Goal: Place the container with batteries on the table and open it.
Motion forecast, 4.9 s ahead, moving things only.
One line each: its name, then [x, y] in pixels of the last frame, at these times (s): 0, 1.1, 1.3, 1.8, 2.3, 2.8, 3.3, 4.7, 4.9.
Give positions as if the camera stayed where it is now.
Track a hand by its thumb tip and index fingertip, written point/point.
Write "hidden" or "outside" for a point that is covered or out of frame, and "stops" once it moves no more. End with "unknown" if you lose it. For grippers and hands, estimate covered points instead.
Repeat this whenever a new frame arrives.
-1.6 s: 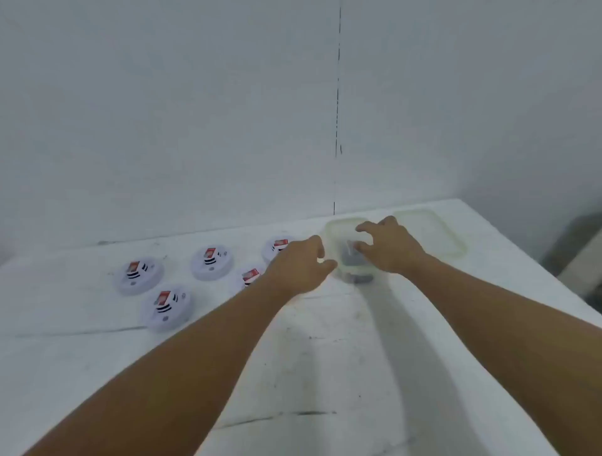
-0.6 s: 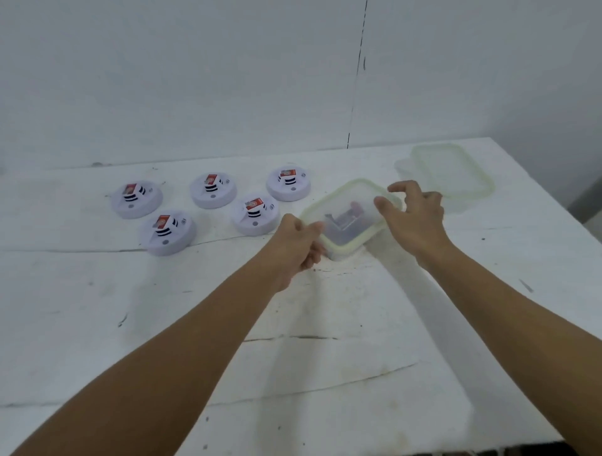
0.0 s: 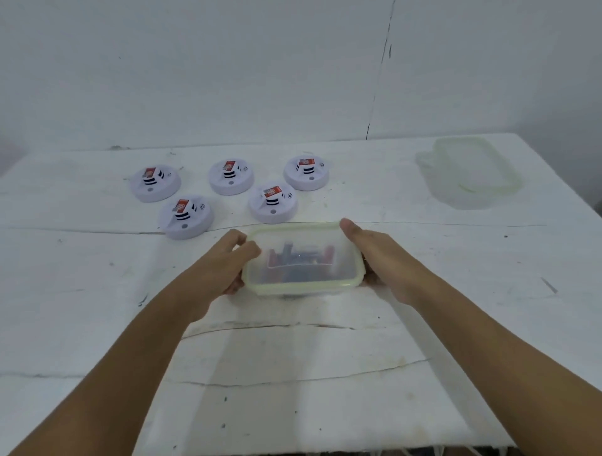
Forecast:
clear container with batteries: [303, 266] [295, 269] [295, 269] [294, 269] [293, 274] stops
green-rimmed container lid: [303, 256] [295, 261] [295, 261] [294, 261] [292, 267] [287, 265] [288, 264] [307, 243] [343, 245]
left hand: [258, 246]/[252, 256] [259, 231]/[253, 254] [258, 230]/[252, 253] [224, 236]/[199, 253] [248, 267]/[258, 291] [254, 223]/[257, 256] [263, 227]/[277, 254] [287, 181]/[295, 194] [336, 175]/[350, 196]
right hand: [342, 220]/[341, 253] [331, 227]/[341, 257] [329, 227]/[353, 260] [327, 229]/[340, 231] [317, 238]/[327, 253] [298, 226]/[313, 247] [299, 227]/[315, 246] [322, 195]/[317, 208] [359, 176]/[335, 196]

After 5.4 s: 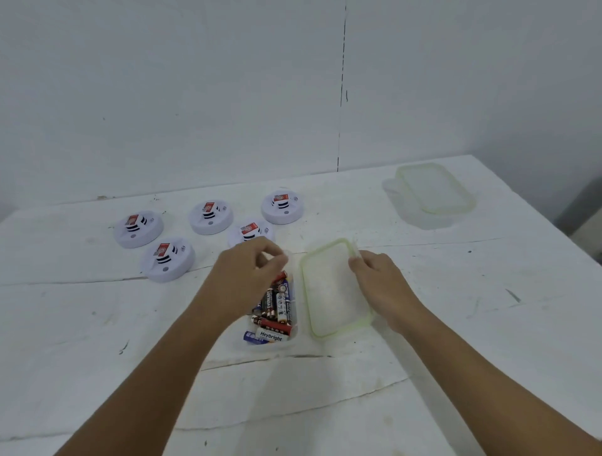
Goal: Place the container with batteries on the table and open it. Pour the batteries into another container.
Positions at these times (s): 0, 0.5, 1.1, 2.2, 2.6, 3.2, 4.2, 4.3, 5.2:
clear container with batteries: [270, 308] [265, 300] [314, 282] [331, 268] [357, 224] [356, 202] stops
green-rimmed container lid: [334, 288] [327, 293] [337, 303] [333, 290] [358, 243] [357, 220] stops
empty clear container: [431, 196] [431, 196] [431, 196] [431, 196] [431, 196] [431, 196] [431, 196] [431, 196] [433, 217]
green-rimmed container lid: [435, 188] [435, 188] [435, 188] [435, 188] [435, 188] [435, 188] [435, 188] [435, 188] [437, 208]
left hand: [284, 252]/[283, 256] [230, 287]/[230, 308] [279, 267]/[278, 286] [315, 275]/[309, 283] [342, 229]/[337, 246] [349, 211]/[347, 221] [429, 206]/[423, 222] [431, 198]/[428, 214] [416, 224]/[411, 227]
right hand: [355, 260]/[362, 280] [349, 272]/[351, 262] [345, 270]/[347, 258] [361, 263]/[368, 266] [389, 229]/[377, 224] [386, 205]/[377, 202] [484, 215]/[480, 213] [485, 203]/[479, 202] [467, 220]/[466, 209]

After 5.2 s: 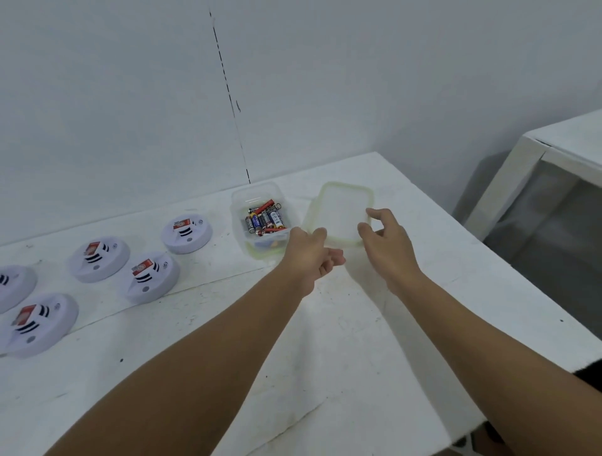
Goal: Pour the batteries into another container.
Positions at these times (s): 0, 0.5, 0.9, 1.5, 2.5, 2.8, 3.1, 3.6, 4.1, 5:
empty clear container: [338, 223] [300, 287] [204, 327] [178, 351] [173, 351] [174, 351] [175, 351] [170, 353] [162, 360] [161, 368]
green-rimmed container lid: [340, 213] [300, 278] [207, 317] [182, 340] [180, 338] [181, 337] [183, 337] [180, 337] [175, 341] [176, 347]
left hand: [321, 233]/[318, 237] [255, 280]/[247, 289] [147, 310]/[147, 324] [113, 339]/[118, 355] [126, 329]/[134, 351] [125, 330]/[130, 344] [126, 331]/[126, 346] [112, 326]/[109, 351] [123, 387]/[143, 413] [127, 345]/[151, 350]
right hand: [365, 223]/[365, 211] [327, 238]/[321, 249] [244, 277]/[244, 291] [213, 291]/[222, 311] [207, 289]/[223, 315] [208, 289]/[218, 313] [201, 292]/[224, 316] [200, 291]/[236, 301] [190, 295]/[192, 300] [171, 307]/[201, 324]

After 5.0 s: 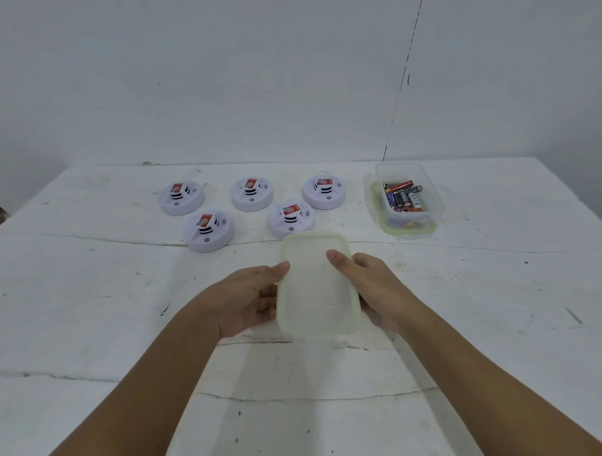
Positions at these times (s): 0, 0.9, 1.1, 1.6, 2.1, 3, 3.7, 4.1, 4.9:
empty clear container: [317, 294] [319, 293] [319, 295] [330, 295] [330, 295] [300, 272] [370, 277] [374, 279] [494, 281]
green-rimmed container lid: [318, 284] [317, 284] [317, 284] [334, 261] [378, 274] [364, 288] [366, 294] [370, 294] [481, 295]
left hand: [294, 266]/[292, 279] [297, 266]/[286, 281] [296, 263]/[273, 277] [305, 198]/[320, 218] [371, 244]/[391, 237] [268, 255]/[262, 268] [342, 263]/[332, 269] [365, 245]/[336, 275] [511, 264]/[466, 272]
right hand: [327, 248]/[342, 272] [327, 249]/[338, 270] [326, 242]/[351, 264] [344, 226]/[339, 231] [380, 240]/[376, 232] [383, 270]/[400, 273] [397, 261]/[404, 278] [400, 265]/[406, 274] [535, 295]/[534, 298]

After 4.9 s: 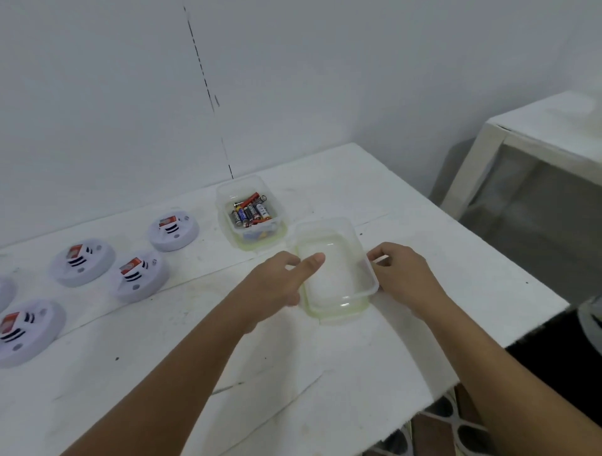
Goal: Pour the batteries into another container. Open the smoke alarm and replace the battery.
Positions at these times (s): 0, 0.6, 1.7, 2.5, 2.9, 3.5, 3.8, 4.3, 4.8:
empty clear container: [332, 264] [334, 202] [317, 190] stops
green-rimmed container lid: [332, 278] [332, 214] [316, 201] stops
round white smoke alarm: [138, 275] [138, 275] [138, 275] [143, 270] [96, 254] [86, 260] [118, 258] [140, 260] [130, 257]
white alarm mounting plate: hidden hidden hidden hidden [81, 252] [54, 265] [91, 262] [126, 258] [115, 254]
left hand: [324, 251]/[308, 266] [331, 215]/[326, 215] [263, 236]/[268, 238] [171, 270]/[142, 253] [68, 237]/[104, 231] [53, 233]/[85, 228] [74, 222]/[131, 225] [110, 221]/[148, 228] [115, 225]/[134, 238]
right hand: [365, 263]/[365, 265] [378, 202]/[369, 202] [335, 222]/[336, 226] [172, 260]/[171, 255] [123, 243]/[121, 230] [71, 282]/[82, 236] [101, 280]/[106, 231] [134, 279]/[127, 234] [126, 282]/[130, 228]

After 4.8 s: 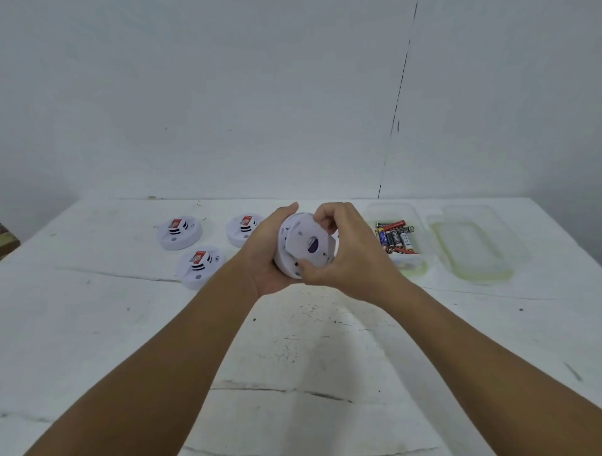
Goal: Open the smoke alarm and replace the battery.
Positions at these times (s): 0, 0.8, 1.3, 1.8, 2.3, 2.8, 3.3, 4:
round white smoke alarm: [303, 245] [283, 258] [277, 255] [284, 262] stops
white alarm mounting plate: [311, 244] [316, 302] [321, 307] stops
blue and yellow battery: hidden [299, 266] [292, 260] [300, 267] [303, 268] [343, 242] [330, 265] [324, 267]
left hand: [301, 215]/[320, 233] [275, 227]/[297, 234] [266, 224]/[289, 229] [274, 231]/[299, 237] [280, 233]/[304, 240] [277, 231]/[301, 237] [275, 227]/[301, 234] [277, 234]/[302, 240]
right hand: [299, 266]/[315, 223] [314, 320]/[323, 288] [293, 264]/[295, 251] [297, 271]/[304, 257] [300, 264]/[311, 256] [336, 243]/[328, 241] [296, 272]/[300, 250] [294, 276]/[296, 255]

